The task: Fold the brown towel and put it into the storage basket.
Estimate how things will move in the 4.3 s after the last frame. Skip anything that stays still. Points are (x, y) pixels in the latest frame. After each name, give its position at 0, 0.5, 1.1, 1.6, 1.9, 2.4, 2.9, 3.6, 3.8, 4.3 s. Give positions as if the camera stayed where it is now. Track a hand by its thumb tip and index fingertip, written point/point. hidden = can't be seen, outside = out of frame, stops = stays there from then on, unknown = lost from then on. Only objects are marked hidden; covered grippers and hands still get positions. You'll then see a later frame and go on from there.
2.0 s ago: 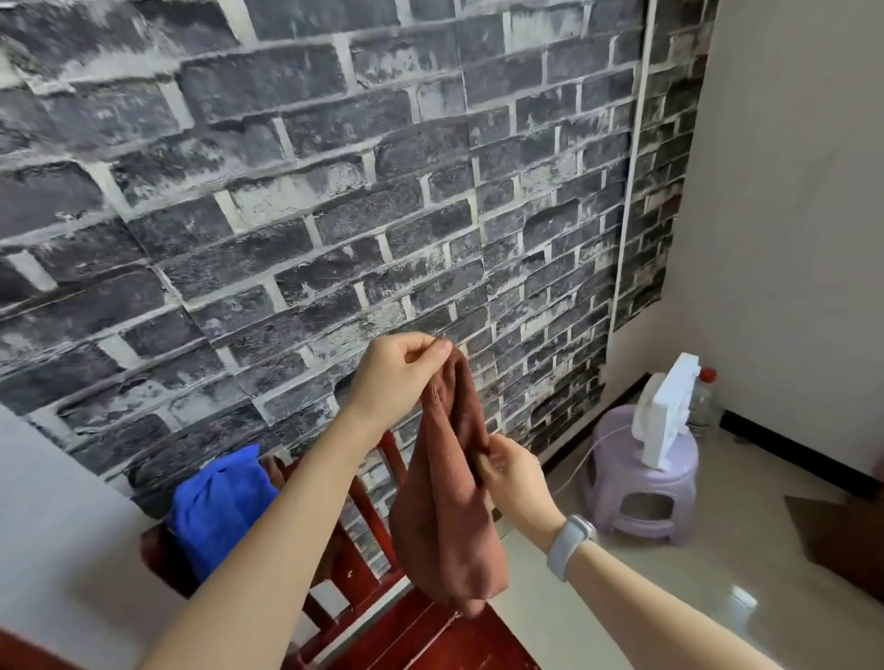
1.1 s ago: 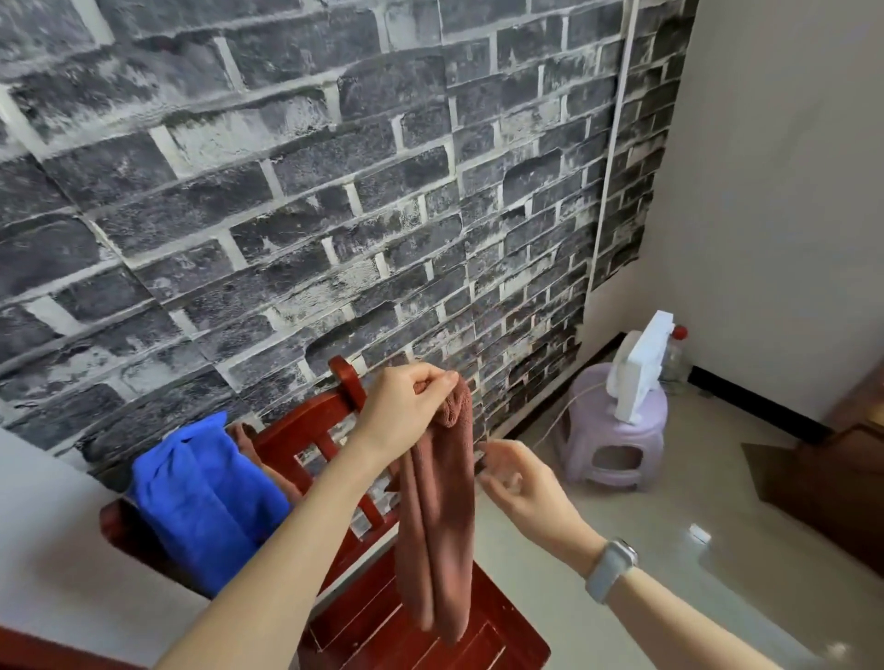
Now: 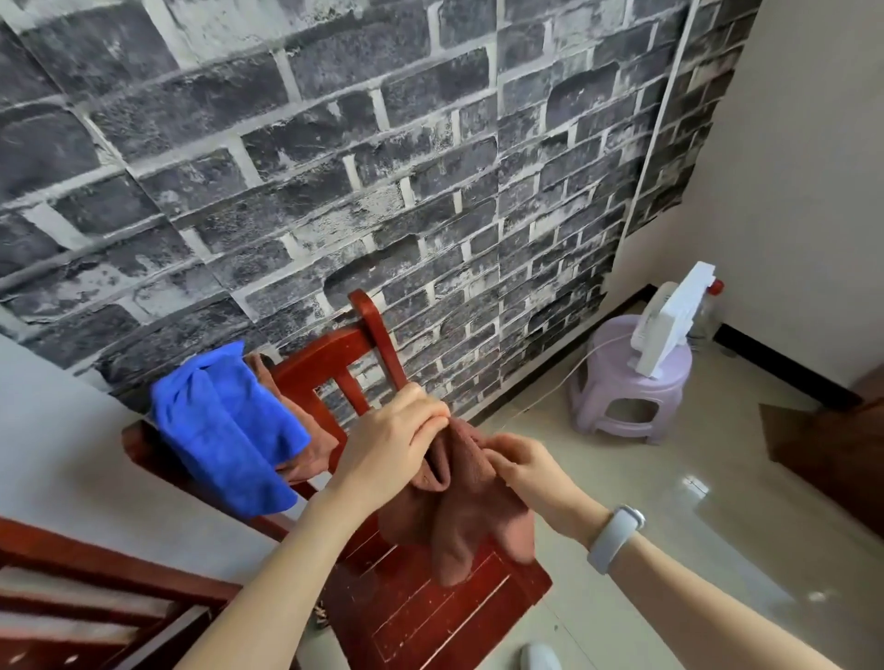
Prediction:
brown towel: (460, 497) (443, 487) (459, 466) (465, 496) (449, 490) (454, 470) (476, 535) (489, 550) (478, 530) (467, 538)
left hand: (447, 412)/(449, 414) (400, 417)/(402, 423) (359, 412)/(376, 407) (338, 414)/(354, 408) (350, 415)/(366, 410) (348, 439)/(361, 432) (367, 495)/(378, 495) (355, 527)/(361, 526) (343, 514)/(345, 506) (372, 571)/(360, 534)
right hand: (478, 447)/(466, 448) (457, 445)/(454, 445) (567, 413)/(564, 414) (553, 455)/(552, 447) (577, 439)/(578, 439) (553, 403)/(555, 405) (592, 452)/(590, 451) (624, 471)/(613, 474) (615, 450)/(613, 451) (555, 501)/(560, 496)

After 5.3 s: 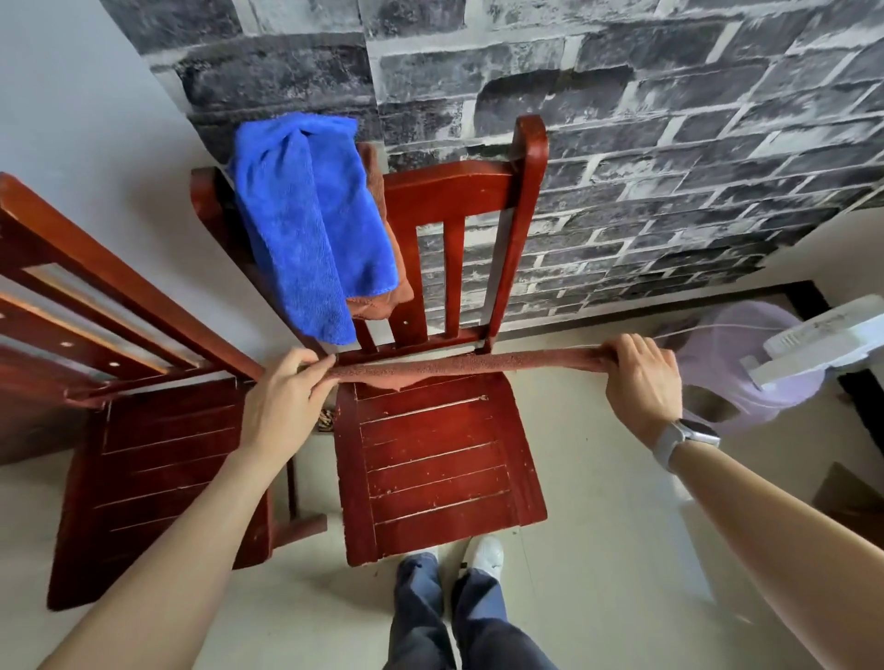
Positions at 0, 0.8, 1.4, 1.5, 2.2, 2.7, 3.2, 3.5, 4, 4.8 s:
brown towel: (467, 366) (421, 365) (441, 468) (442, 472) (444, 466) (442, 462) (442, 474) (443, 476) (440, 475) (440, 483)
left hand: (331, 387)/(329, 363) (276, 392)/(274, 374) (348, 598)/(353, 581) (357, 599)/(364, 579) (375, 413)/(369, 394) (383, 412)/(381, 404) (366, 429)/(367, 428) (370, 428)/(368, 425) (369, 427)/(366, 424) (350, 448)/(353, 443)
right hand: (618, 361)/(609, 353) (568, 339)/(562, 333) (554, 531)/(538, 524) (559, 564)/(536, 553) (495, 399)/(484, 379) (497, 389)/(494, 389) (508, 404)/(499, 403) (503, 402)/(498, 398) (491, 407)/(490, 409) (535, 418)/(528, 417)

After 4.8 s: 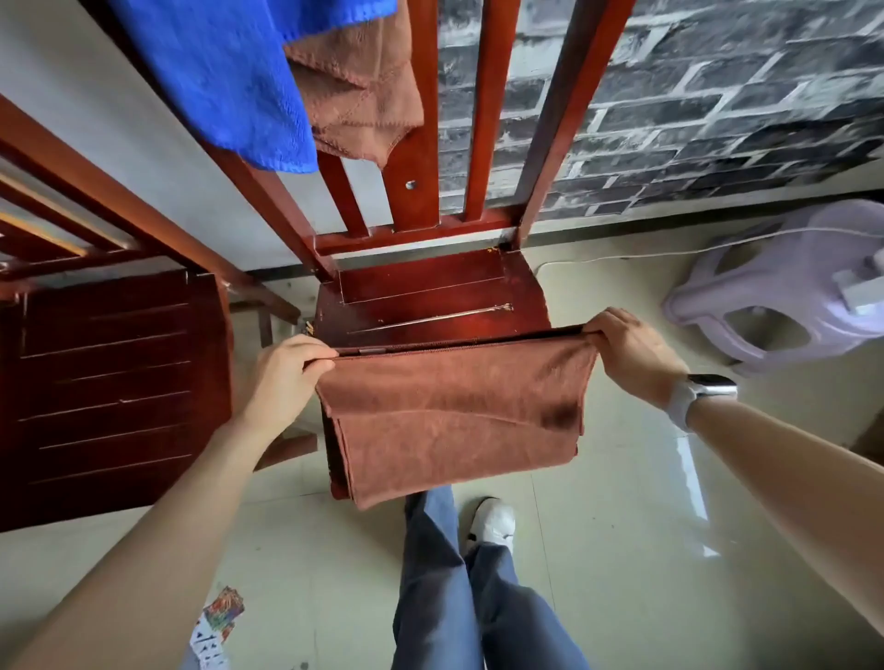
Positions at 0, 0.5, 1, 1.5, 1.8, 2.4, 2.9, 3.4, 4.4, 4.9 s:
brown towel: (456, 414) (513, 482) (595, 528) (649, 521) (577, 401) (451, 209) (450, 391) (449, 393) (447, 360) (448, 355)
left hand: (327, 361)/(332, 353) (231, 461)/(251, 441) outside unknown
right hand: (599, 332)/(586, 330) (811, 370)/(779, 360) outside unknown

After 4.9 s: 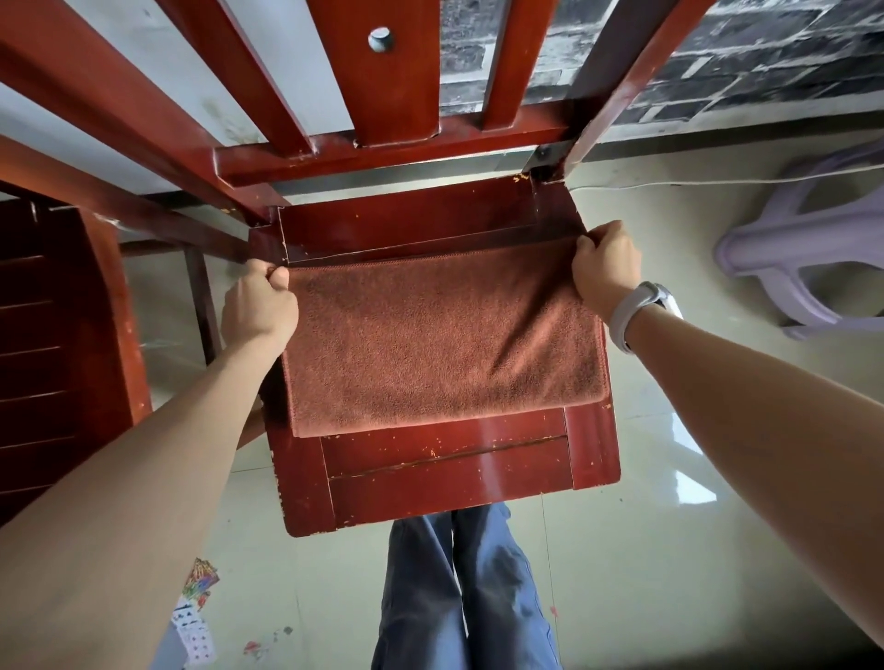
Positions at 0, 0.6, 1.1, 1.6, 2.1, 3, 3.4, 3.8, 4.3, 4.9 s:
brown towel: (445, 338) (446, 338) (440, 335) (441, 330) (440, 334) (377, 342) (345, 352) (334, 364) (354, 345) (425, 338)
left hand: (270, 266)/(270, 272) (292, 266)/(275, 244) (355, 287)/(335, 240) (413, 373)/(402, 322) (424, 388)/(414, 339) (349, 394)/(340, 385) (297, 402)/(314, 402) (285, 415)/(262, 402) (335, 393)/(307, 351) (376, 374)/(361, 347)
right hand: (591, 234)/(593, 235) (599, 232)/(613, 213) (503, 284)/(495, 240) (586, 314)/(596, 317) (574, 320)/(584, 316) (329, 258)/(350, 269) (299, 260)/(300, 254) (281, 260)/(277, 227) (373, 352)/(361, 304) (493, 330)/(515, 317)

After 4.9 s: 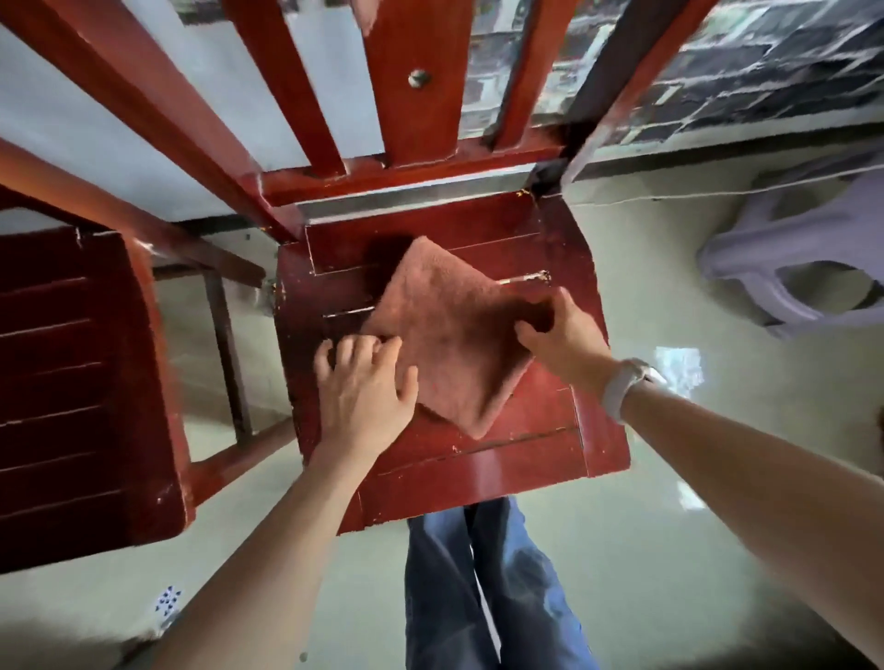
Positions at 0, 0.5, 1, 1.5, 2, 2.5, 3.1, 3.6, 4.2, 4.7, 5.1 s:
brown towel: (449, 334) (504, 309) (516, 317) (568, 382) outside outside outside outside outside outside outside
left hand: (405, 367)/(388, 344) (434, 298)/(412, 275) (454, 299)/(444, 285) (493, 336)/(493, 288) outside outside outside outside outside outside outside
right hand: (512, 325)/(531, 314) (568, 309)/(581, 312) (570, 322)/(586, 305) (647, 391)/(663, 332) outside outside outside outside outside outside outside

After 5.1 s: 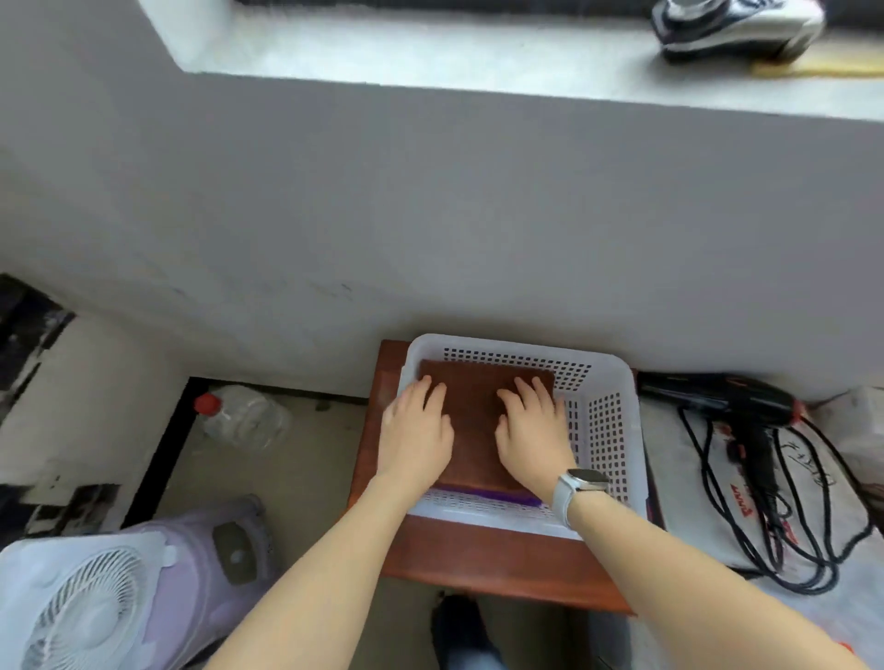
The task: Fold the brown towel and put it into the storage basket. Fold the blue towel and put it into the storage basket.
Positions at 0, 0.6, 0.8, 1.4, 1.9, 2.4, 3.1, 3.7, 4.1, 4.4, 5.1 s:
left hand: (445, 408)/(442, 375) outside unknown
right hand: (504, 414)/(500, 386) outside unknown

